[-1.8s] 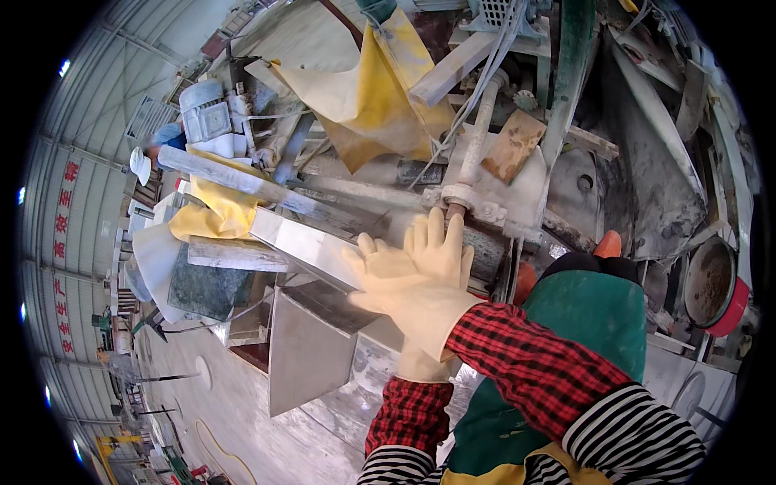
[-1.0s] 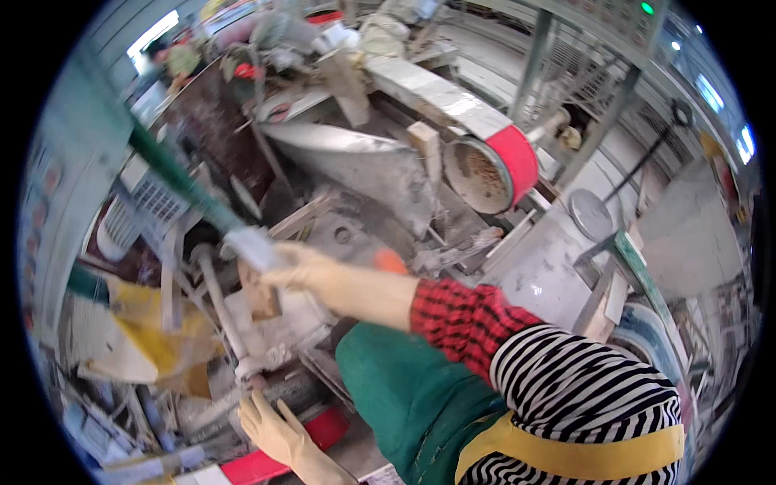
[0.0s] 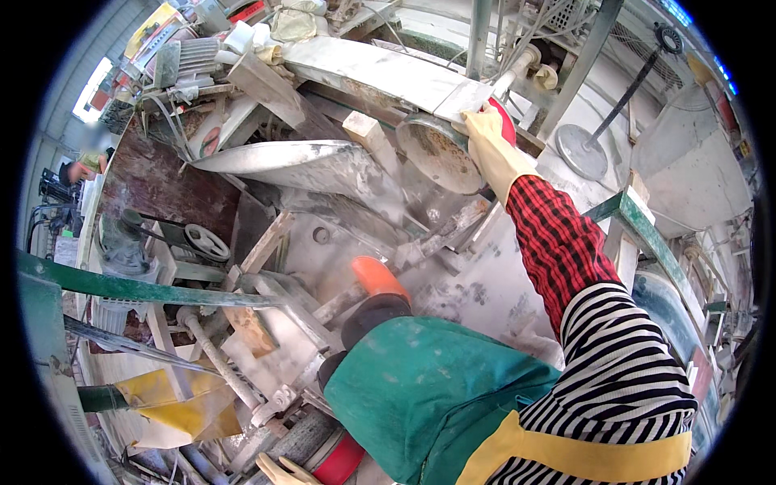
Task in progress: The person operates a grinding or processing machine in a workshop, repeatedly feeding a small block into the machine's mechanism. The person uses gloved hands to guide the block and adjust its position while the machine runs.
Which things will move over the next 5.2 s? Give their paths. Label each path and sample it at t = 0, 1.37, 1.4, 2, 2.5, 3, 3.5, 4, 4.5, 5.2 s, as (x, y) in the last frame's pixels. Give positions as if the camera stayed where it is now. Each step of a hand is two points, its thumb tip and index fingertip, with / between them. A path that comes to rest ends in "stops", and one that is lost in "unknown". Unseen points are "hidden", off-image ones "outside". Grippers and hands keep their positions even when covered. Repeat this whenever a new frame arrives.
small white stone tile: (463, 102) (445, 96) stops
left hand: (281, 458)/(261, 453) (293, 450)/(271, 448) (293, 449)/(271, 447) (300, 443)/(276, 442) (312, 440)/(284, 436) (318, 436)/(294, 432) (321, 427)/(310, 427) (323, 421)/(308, 419) (310, 450)/(289, 442) (321, 445)/(300, 440)
right hand: (463, 113)/(471, 100) (285, 305)/(281, 287) (285, 306)/(281, 287) (283, 320)/(278, 304) (285, 328)/(280, 312) (289, 333)/(282, 317) (296, 337)/(286, 318) (298, 331)/(290, 318) (262, 447)/(244, 436) (294, 483)/(270, 466)

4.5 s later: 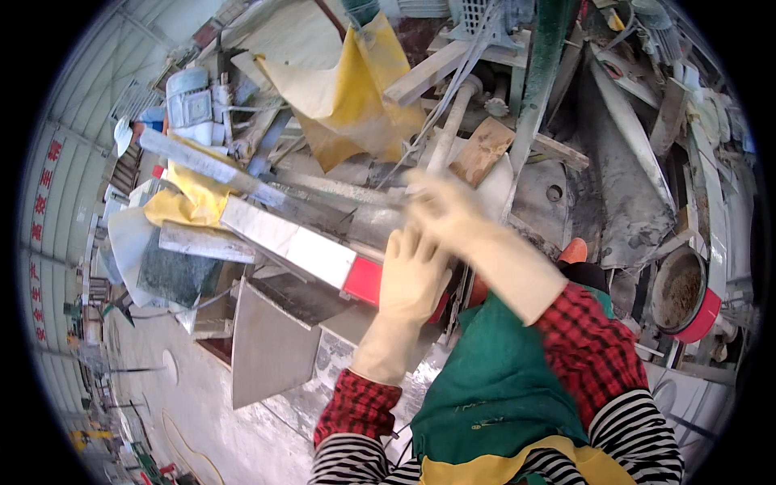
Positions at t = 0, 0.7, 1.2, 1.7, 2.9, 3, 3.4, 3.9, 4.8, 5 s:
small white stone tile: (333, 263) (336, 249) (702, 239) (713, 295) (718, 287) (721, 287) (726, 272) stops
left hand: (449, 267)/(449, 239) (445, 275)/(441, 248) (432, 267)/(434, 246) (381, 228)/(371, 209) (401, 243)/(398, 231) (407, 243)/(404, 230) (395, 223)/(398, 200) (390, 235)/(387, 208) (413, 238)/(410, 209) (412, 242)/(407, 213)
right hand: (418, 206)/(415, 180) (380, 258)/(392, 223) (685, 238)/(687, 233) (705, 293)/(708, 296) (704, 283)/(708, 292) (705, 282)/(709, 287) (613, 190)/(610, 176) (517, 197)/(517, 191) stops

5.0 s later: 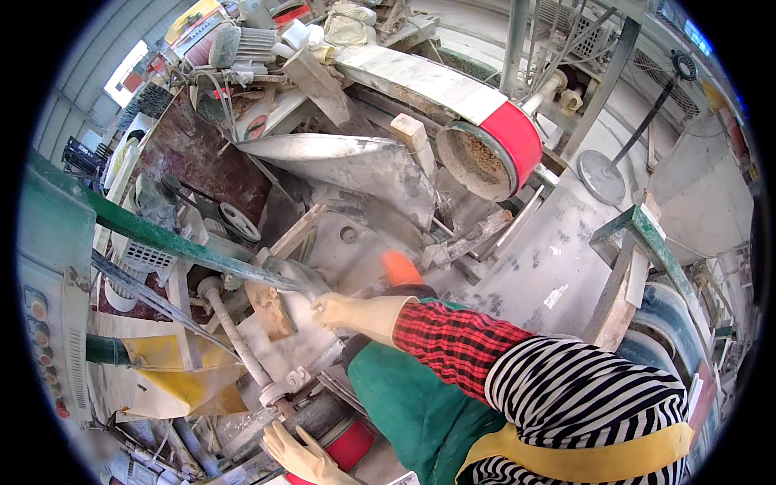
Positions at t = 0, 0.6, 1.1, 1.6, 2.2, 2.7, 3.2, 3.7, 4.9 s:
small white stone tile: hidden hidden hidden (285, 473) (285, 473) (285, 473) (285, 473) (285, 473) (262, 426)
left hand: (298, 431)/(274, 425) (304, 427)/(279, 419) (311, 422)/(284, 414) (317, 417)/(294, 411) (324, 411)/(307, 406) (332, 405)/(315, 402) (337, 402)/(326, 401) (344, 396)/(336, 396) (351, 404)/(345, 396)
right hand: (310, 319)/(308, 307) (312, 319)/(309, 310) (312, 320)/(309, 309) (313, 320)/(309, 310) (315, 322)/(310, 312) (315, 321)/(309, 310) (315, 321)/(309, 310) (317, 321)/(312, 309) (315, 412)/(274, 392)

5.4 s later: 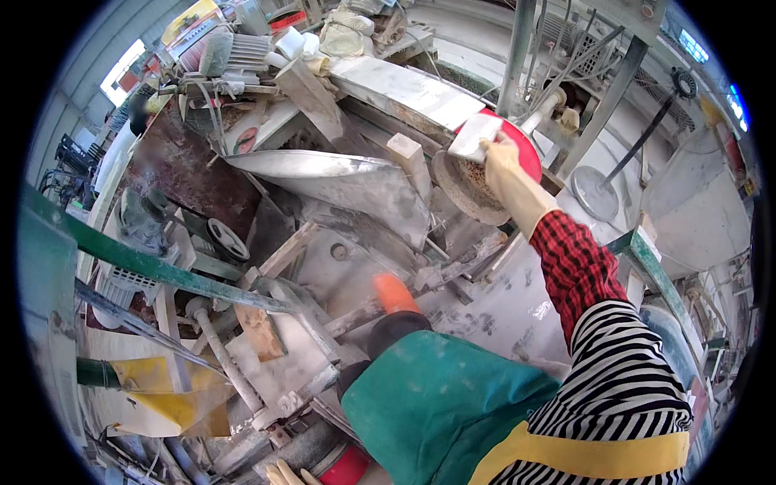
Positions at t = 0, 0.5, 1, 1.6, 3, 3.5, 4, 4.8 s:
small white stone tile: (474, 136) (481, 129) (457, 119) stops
small white stone tile: outside outside outside outside (488, 135) (473, 135) stops
left hand: (303, 472)/(279, 461) (307, 470)/(282, 460) (311, 464)/(291, 458) (322, 454)/(299, 449) (282, 466)/(263, 462) (287, 466)/(273, 458) (304, 459)/(280, 455) (312, 452)/(288, 448)
right hand: (474, 138)/(479, 128) (490, 126)/(497, 121) (329, 245)/(319, 229) outside (491, 145)/(494, 142) (386, 197)/(384, 175) (311, 319)/(310, 309) (301, 329)/(299, 314)

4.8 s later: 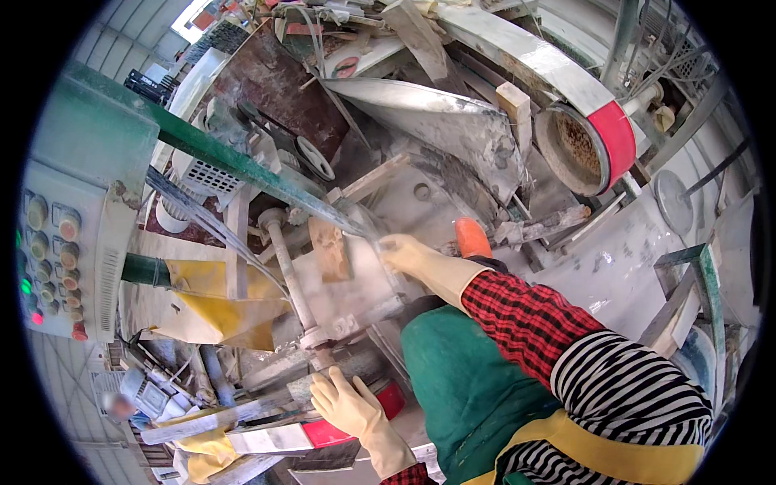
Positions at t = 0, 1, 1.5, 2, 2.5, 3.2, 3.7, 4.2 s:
left hand: (355, 382)/(333, 372) (374, 375)/(355, 365) (328, 384)/(313, 370) (333, 382)/(315, 368) (341, 378)/(321, 363) (350, 375)/(330, 362) (358, 373)/(338, 360) (363, 370)/(346, 358)

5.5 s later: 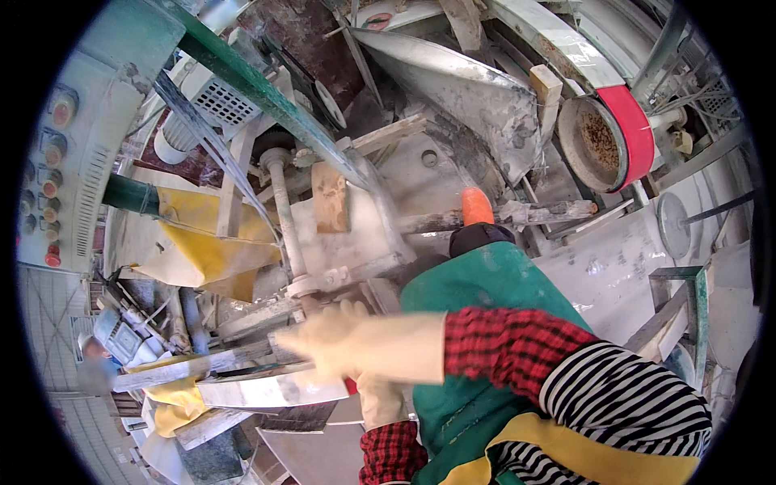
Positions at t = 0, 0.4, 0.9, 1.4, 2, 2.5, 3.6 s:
small white stone tile: (327, 386) (296, 363) (562, 91) (606, 92) stops
small white stone tile: (291, 390) (291, 390) (291, 390) (291, 390) (291, 390) (264, 399) (614, 107)
left hand: (397, 332)/(365, 309) (399, 346)/(387, 325) (323, 345)/(301, 330) (330, 343)/(307, 328) (345, 337)/(322, 323) (377, 362)/(353, 343) (292, 345)/(276, 335)
right hand: (311, 375)/(306, 341) (326, 352)/(309, 321) (557, 95)/(563, 84) (608, 107)/(615, 97) (397, 196)/(388, 175) (313, 390)/(293, 369) (611, 121)/(615, 112)

